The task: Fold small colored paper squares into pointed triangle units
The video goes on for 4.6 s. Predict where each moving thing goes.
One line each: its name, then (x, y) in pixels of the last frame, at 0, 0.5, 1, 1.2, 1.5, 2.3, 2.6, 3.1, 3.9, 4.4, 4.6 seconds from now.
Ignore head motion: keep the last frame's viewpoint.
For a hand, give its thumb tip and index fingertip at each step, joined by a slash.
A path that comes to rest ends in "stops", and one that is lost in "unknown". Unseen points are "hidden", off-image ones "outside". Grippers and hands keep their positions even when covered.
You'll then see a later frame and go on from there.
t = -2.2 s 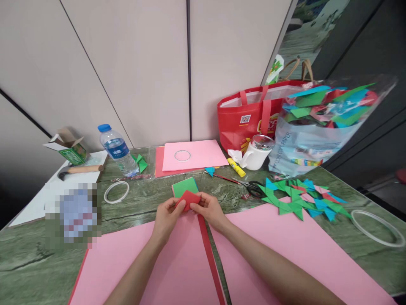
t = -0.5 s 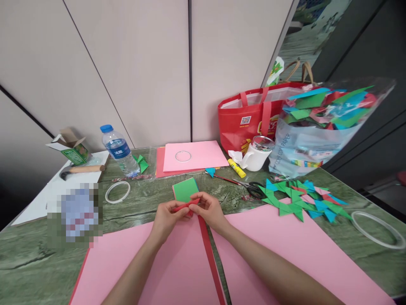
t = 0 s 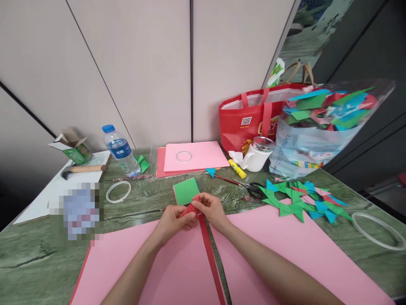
red folded paper unit: (191, 210) (196, 214) (198, 212) (196, 209) (197, 208) (188, 200) (189, 200) (189, 200) (192, 203) stops
left hand: (195, 212)/(198, 219) (197, 210)/(200, 220) (200, 213)/(200, 220) (199, 212)/(199, 218) (200, 212)/(197, 219) (191, 207)/(190, 213) (189, 206)/(189, 208) (189, 205)/(189, 207) (192, 206)/(192, 209) (194, 210)/(195, 211) (195, 209)/(196, 213)
right hand: (193, 202)/(194, 202) (194, 201)/(197, 205) (198, 196)/(202, 206) (195, 198)/(198, 207) (191, 205)/(198, 210) (191, 207)/(191, 203) (190, 210)/(189, 200) (191, 207)/(188, 200) (194, 202)/(191, 202) stops

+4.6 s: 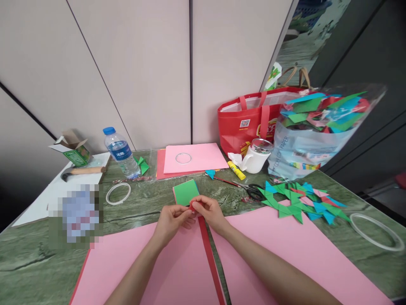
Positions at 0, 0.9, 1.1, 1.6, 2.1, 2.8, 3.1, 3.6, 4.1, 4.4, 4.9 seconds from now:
red folded paper unit: (192, 205) (191, 203) (191, 203) (191, 203) (193, 204) (199, 187) (204, 184) (219, 175) (225, 172) (222, 169) (218, 167)
left hand: (195, 210)/(196, 214) (192, 206)/(192, 210) (192, 206)/(191, 210) (193, 208)/(190, 214) (191, 208)/(189, 216) (185, 206)/(182, 193) (183, 206)/(186, 202) (173, 202)/(178, 198) (174, 203)/(180, 203) stops
right hand: (193, 203)/(191, 205) (195, 203)/(197, 205) (196, 203)/(199, 208) (195, 202)/(195, 204) (192, 207)/(193, 205) (204, 192)/(204, 197) (210, 188)/(208, 192) (222, 182)/(220, 179) (208, 190)/(208, 182) (227, 173)/(223, 165) (223, 169)/(223, 170)

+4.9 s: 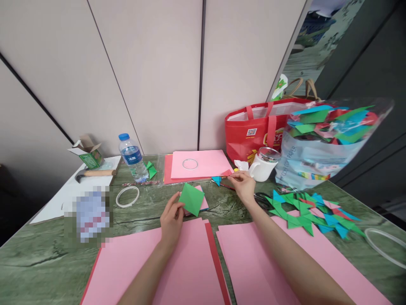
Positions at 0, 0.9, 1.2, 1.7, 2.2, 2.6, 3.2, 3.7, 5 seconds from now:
red folded paper unit: (226, 174) (214, 181) (218, 178) (191, 202) (194, 199) (193, 201) (188, 200) (188, 200) (215, 182)
blue folded paper unit: (217, 180) (217, 181) (209, 188) (191, 206) (189, 201) (188, 202) (193, 196) hidden (213, 186)
left hand: (181, 207)/(186, 207) (181, 206)/(185, 200) (183, 206)/(186, 200) (189, 206)/(189, 200) (187, 204)/(187, 200) (188, 206)/(191, 198) (187, 205)/(188, 196) (187, 206)/(189, 194) (189, 213)/(187, 193)
right hand: (230, 176)/(231, 177) (217, 181)/(216, 181) (221, 179)/(218, 179) (193, 206)/(190, 204) (199, 194)/(198, 197) (196, 197)/(197, 198) (194, 201)/(193, 196) (196, 198)/(191, 195) (218, 184)/(217, 184)

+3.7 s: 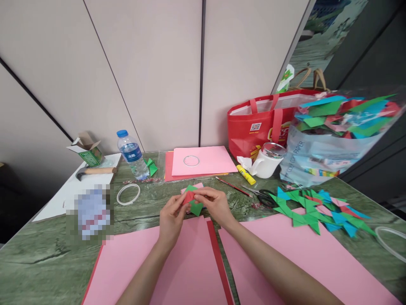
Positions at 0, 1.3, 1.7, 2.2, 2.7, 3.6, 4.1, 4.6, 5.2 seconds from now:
red folded paper unit: (188, 198) (216, 179) (222, 185) stops
left hand: (188, 204)/(190, 192) (190, 211)/(187, 191) (190, 212)/(188, 200) (191, 208)/(190, 199) (181, 199)/(181, 193) (195, 208)/(187, 190) (194, 205)/(191, 195) (192, 204)/(191, 199) (192, 204)/(191, 199)
right hand: (197, 196)/(192, 193) (220, 181)/(219, 181) (219, 184)/(213, 181) (207, 196)/(200, 194) (200, 203)/(198, 195) (204, 203)/(205, 192) (204, 204)/(202, 197) (204, 205)/(202, 199) (204, 205)/(202, 201)

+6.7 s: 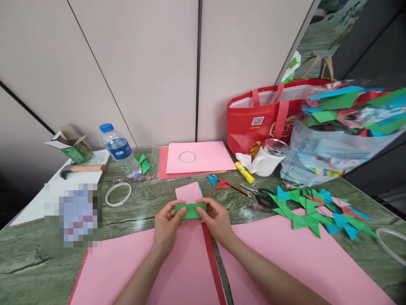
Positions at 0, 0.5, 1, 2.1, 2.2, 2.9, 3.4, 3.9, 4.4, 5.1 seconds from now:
green paper square: (190, 211) (190, 212) (190, 213) (194, 211) (194, 211) (188, 209) (186, 209) (189, 221) (189, 218) (194, 212)
left hand: (186, 209)/(184, 203) (186, 208)/(185, 204) (187, 210)/(185, 207) (187, 211)/(189, 205) (187, 211)/(190, 205) (183, 209)/(185, 203) (181, 208)/(183, 202) (188, 218)/(192, 209) (190, 215)/(187, 208) (194, 218)/(194, 212)
right hand: (199, 209)/(196, 203) (199, 209)/(197, 205) (197, 209)/(196, 207) (191, 218)/(194, 210) (191, 218)/(194, 211) (195, 214)/(197, 209) (197, 209)/(195, 201) (193, 217)/(190, 210) (195, 213)/(190, 213) (199, 208)/(195, 207)

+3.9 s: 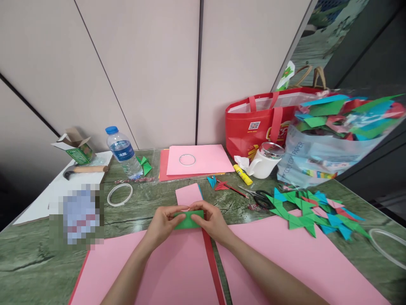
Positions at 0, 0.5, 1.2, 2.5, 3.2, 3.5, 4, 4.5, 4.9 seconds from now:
green paper square: (188, 219) (189, 217) (193, 211) (194, 207) (188, 202) (192, 204) (190, 208) (189, 211) (183, 211)
left hand: (188, 216)/(192, 209) (190, 214)/(187, 207) (194, 216)/(194, 211) (189, 209)/(181, 191) (186, 208)/(181, 193) (186, 207)/(183, 192) (188, 208)/(176, 188) (186, 209)/(186, 197) (179, 206)/(180, 197)
right hand: (193, 216)/(190, 210) (195, 212)/(190, 212) (198, 208)/(195, 206) (196, 212)/(195, 202) (198, 211)/(197, 193) (198, 206)/(197, 201) (192, 218)/(191, 205) (198, 205)/(197, 199) (195, 213)/(189, 209)

